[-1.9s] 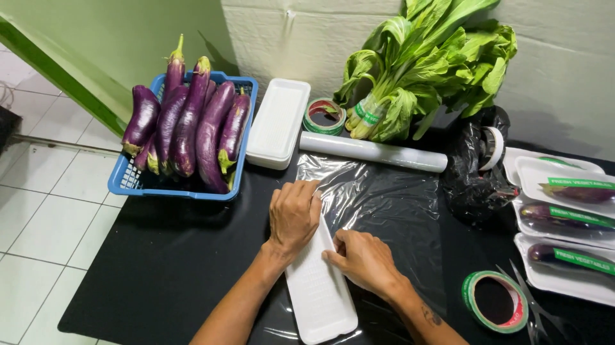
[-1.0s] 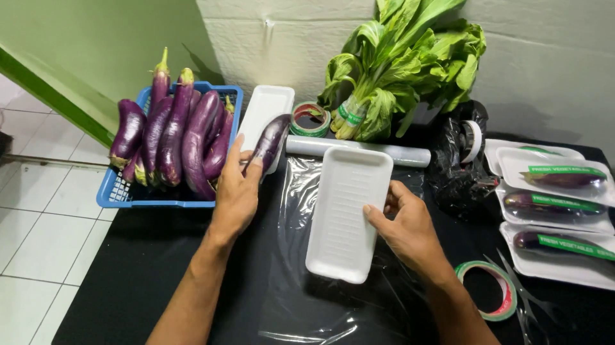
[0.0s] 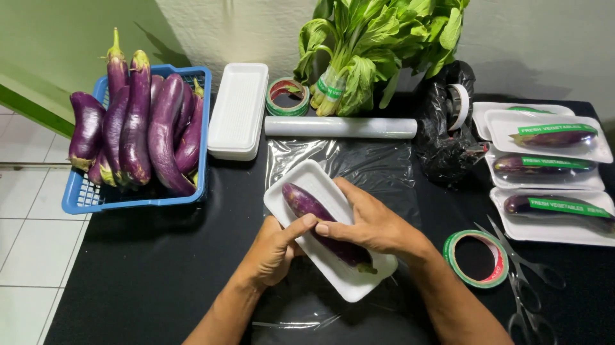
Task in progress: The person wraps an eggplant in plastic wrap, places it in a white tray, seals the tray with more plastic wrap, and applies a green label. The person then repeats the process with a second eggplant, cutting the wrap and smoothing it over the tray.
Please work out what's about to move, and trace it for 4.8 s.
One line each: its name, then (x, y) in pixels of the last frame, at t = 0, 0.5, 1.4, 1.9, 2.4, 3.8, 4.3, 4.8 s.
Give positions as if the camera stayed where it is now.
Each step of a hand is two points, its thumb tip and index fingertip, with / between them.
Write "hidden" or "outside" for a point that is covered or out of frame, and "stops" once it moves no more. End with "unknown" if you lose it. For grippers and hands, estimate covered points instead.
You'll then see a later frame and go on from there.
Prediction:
white foam tray: (330, 231) (310, 212) (298, 206) (266, 206) (186, 232) (358, 230) (353, 226) (353, 226)
small purple eggplant: (325, 226) (310, 203) (297, 205) (261, 212) (185, 237) (357, 230) (351, 226) (351, 226)
sheet of clear plastic wrap: (341, 225) (341, 225) (341, 225) (341, 225) (358, 214) (358, 214) (351, 218) (346, 215)
left hand: (314, 215)/(322, 206) (269, 198)/(300, 191) (266, 204)/(284, 191) (241, 209)/(240, 198) (154, 238)/(158, 225) (312, 223)/(297, 202) (286, 243)/(287, 255) (282, 239)/(286, 248)
right hand: (317, 226)/(318, 201) (313, 223)/(319, 190) (301, 229)/(308, 193) (291, 242)/(296, 202) (265, 316)/(270, 314) (298, 301)/(292, 310) (319, 313)/(321, 324) (429, 246)/(429, 253)

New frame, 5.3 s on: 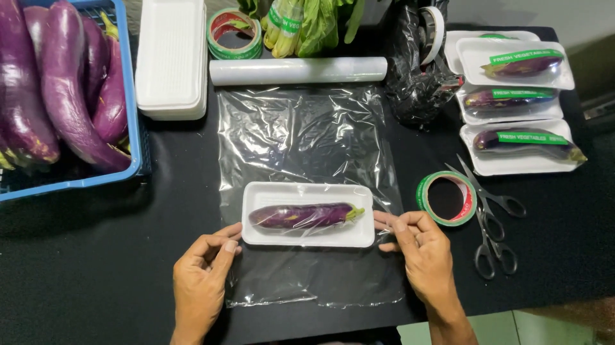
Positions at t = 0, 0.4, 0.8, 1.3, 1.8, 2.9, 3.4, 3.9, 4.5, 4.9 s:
sheet of clear plastic wrap: (307, 194) (305, 194) (308, 206) (307, 205) (305, 203) (310, 207) stops
left hand: (232, 242)/(239, 252) (228, 238)/(235, 246) (207, 245)/(216, 253) (218, 264)/(224, 272) (226, 254)/(231, 257) (216, 276)/(223, 283) (229, 285)/(236, 291) (224, 287)/(229, 295) (228, 289)/(225, 298) (229, 293)/(227, 301)
right hand: (397, 220)/(393, 228) (391, 229)/(388, 235) (422, 230)/(417, 238) (399, 243)/(395, 253) (398, 243)/(394, 248) (407, 248)/(401, 250) (404, 252)/(397, 253) (419, 259)/(416, 268) (414, 263)/(411, 269) (412, 266)/(413, 266)

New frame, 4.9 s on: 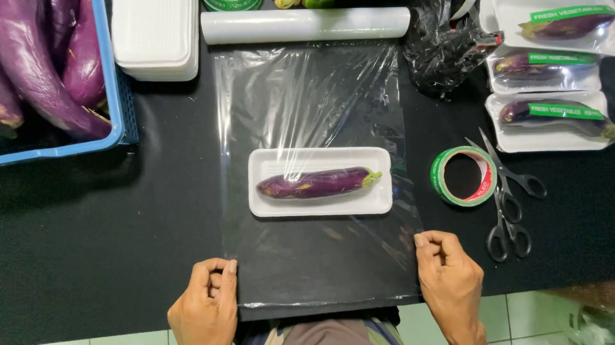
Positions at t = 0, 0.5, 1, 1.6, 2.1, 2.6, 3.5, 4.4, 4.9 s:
white foam tray: (320, 182) (320, 182) (318, 174) (320, 181) (325, 129) (333, 181) (325, 206) (332, 206) (331, 206)
small purple eggplant: (318, 183) (318, 183) (317, 175) (318, 179) (323, 122) (332, 180) (321, 206) (329, 205) (327, 205)
sheet of clear plastic wrap: (317, 177) (319, 176) (315, 163) (313, 151) (315, 113) (325, 142) (316, 157) (320, 162) (320, 161)
left hand: (231, 263)/(228, 272) (218, 260)/(208, 251) (296, 216)/(283, 144) (253, 176)/(285, 156) (239, 127)/(282, 97) (284, 184)/(295, 167) (241, 204)/(222, 177) (226, 182)/(216, 160) (256, 192)/(229, 154)
right hand: (421, 240)/(422, 240) (444, 247)/(449, 233) (350, 215)/(359, 155) (390, 172)/(355, 161) (403, 143)/(365, 99) (401, 176)/(374, 161) (392, 213)/(365, 191) (374, 227)/(372, 191) (373, 228)/(370, 192)

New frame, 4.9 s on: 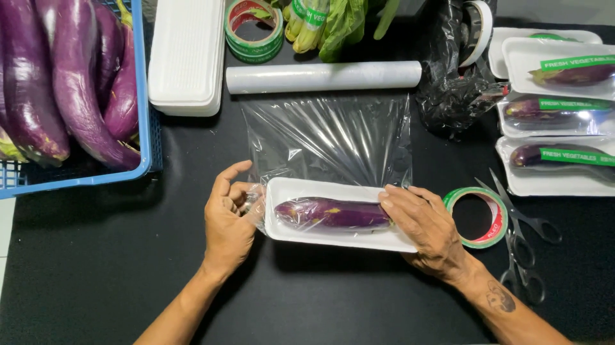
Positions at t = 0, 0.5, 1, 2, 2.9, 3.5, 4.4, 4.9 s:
white foam tray: (339, 215) (335, 224) (330, 223) (326, 246) stops
small purple eggplant: (335, 213) (330, 225) (332, 228) (322, 254) stops
roll of plastic wrap: (323, 77) (323, 77) (323, 77) (328, 66) (313, 77) (307, 88) stops
sheet of clear plastic wrap: (332, 172) (330, 178) (327, 179) (335, 183) (335, 183) (335, 183) (321, 202) (321, 199)
large black-handled scissors: (518, 214) (518, 214) (518, 214) (522, 213) (512, 219) (465, 184) (442, 177) (437, 175)
left hand: (270, 199)/(247, 163) (254, 199)/(253, 175) (310, 253)/(315, 233) (276, 78)/(276, 58) (285, 88)/(292, 55) (340, 124)/(362, 110) (388, 158)/(391, 169) (402, 161)/(402, 167)
right hand: (380, 239)/(378, 204) (382, 243)/(370, 215) (406, 244)/(371, 227) (527, 252)/(545, 215) (524, 241)/(491, 218) (484, 200)/(452, 195) (456, 194)/(425, 185) (450, 197)/(433, 186)

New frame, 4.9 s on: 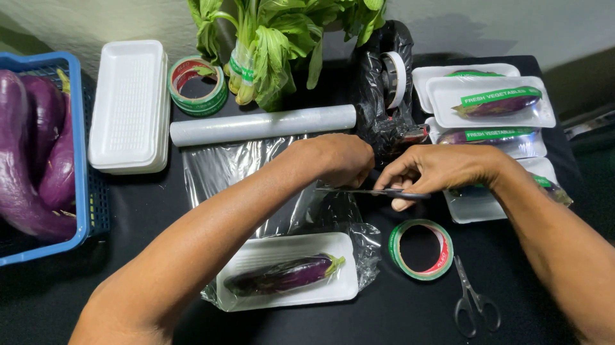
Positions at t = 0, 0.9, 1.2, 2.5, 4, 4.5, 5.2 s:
roll of plastic wrap: (263, 126) (267, 121) (268, 119) (268, 124) (267, 129) (271, 129) (278, 132)
sheet of clear plastic wrap: (283, 223) (305, 246) stops
large black-handled scissors: (377, 193) (353, 192) (344, 190) (296, 201) (203, 218) (253, 217) (527, 255)
left hand: (357, 181)/(357, 186) (258, 134)/(263, 110) (259, 127)/(265, 110) (246, 129)/(247, 112) (249, 136)/(248, 117) (248, 133)/(248, 114) (244, 137)/(249, 121)
right hand: (397, 210)/(384, 201) (373, 207)/(362, 200) (363, 207)/(355, 198) (320, 214)/(312, 205) (224, 230)/(224, 221) (300, 232)/(289, 202) (532, 295)/(548, 284)

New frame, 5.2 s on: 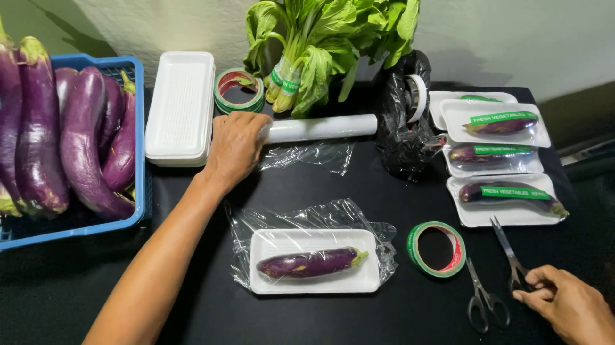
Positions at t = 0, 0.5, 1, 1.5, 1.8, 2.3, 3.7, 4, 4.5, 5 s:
roll of plastic wrap: (298, 130) (307, 127) (313, 122) (313, 124) (304, 119) stops
sheet of clear plastic wrap: (310, 243) (310, 243) (310, 243) (310, 243) (310, 243) (314, 225) (322, 273) (320, 273) (318, 279) (314, 274)
large black-handled scissors: (512, 259) (518, 275) (509, 255) stops
left hand: (262, 138)/(269, 123) (267, 140)/(272, 122) (272, 141)/(274, 116) (271, 139)/(277, 113) (246, 160)/(243, 141) (238, 187)/(236, 170) unknown
right hand: (517, 297)/(532, 287) (531, 288)/(529, 278) (349, 154)/(351, 159) (362, 154)/(367, 165) (378, 174)/(376, 174) (347, 185)/(350, 189) outside (389, 216)/(385, 200) (357, 198)/(358, 202) (345, 190)/(343, 193)

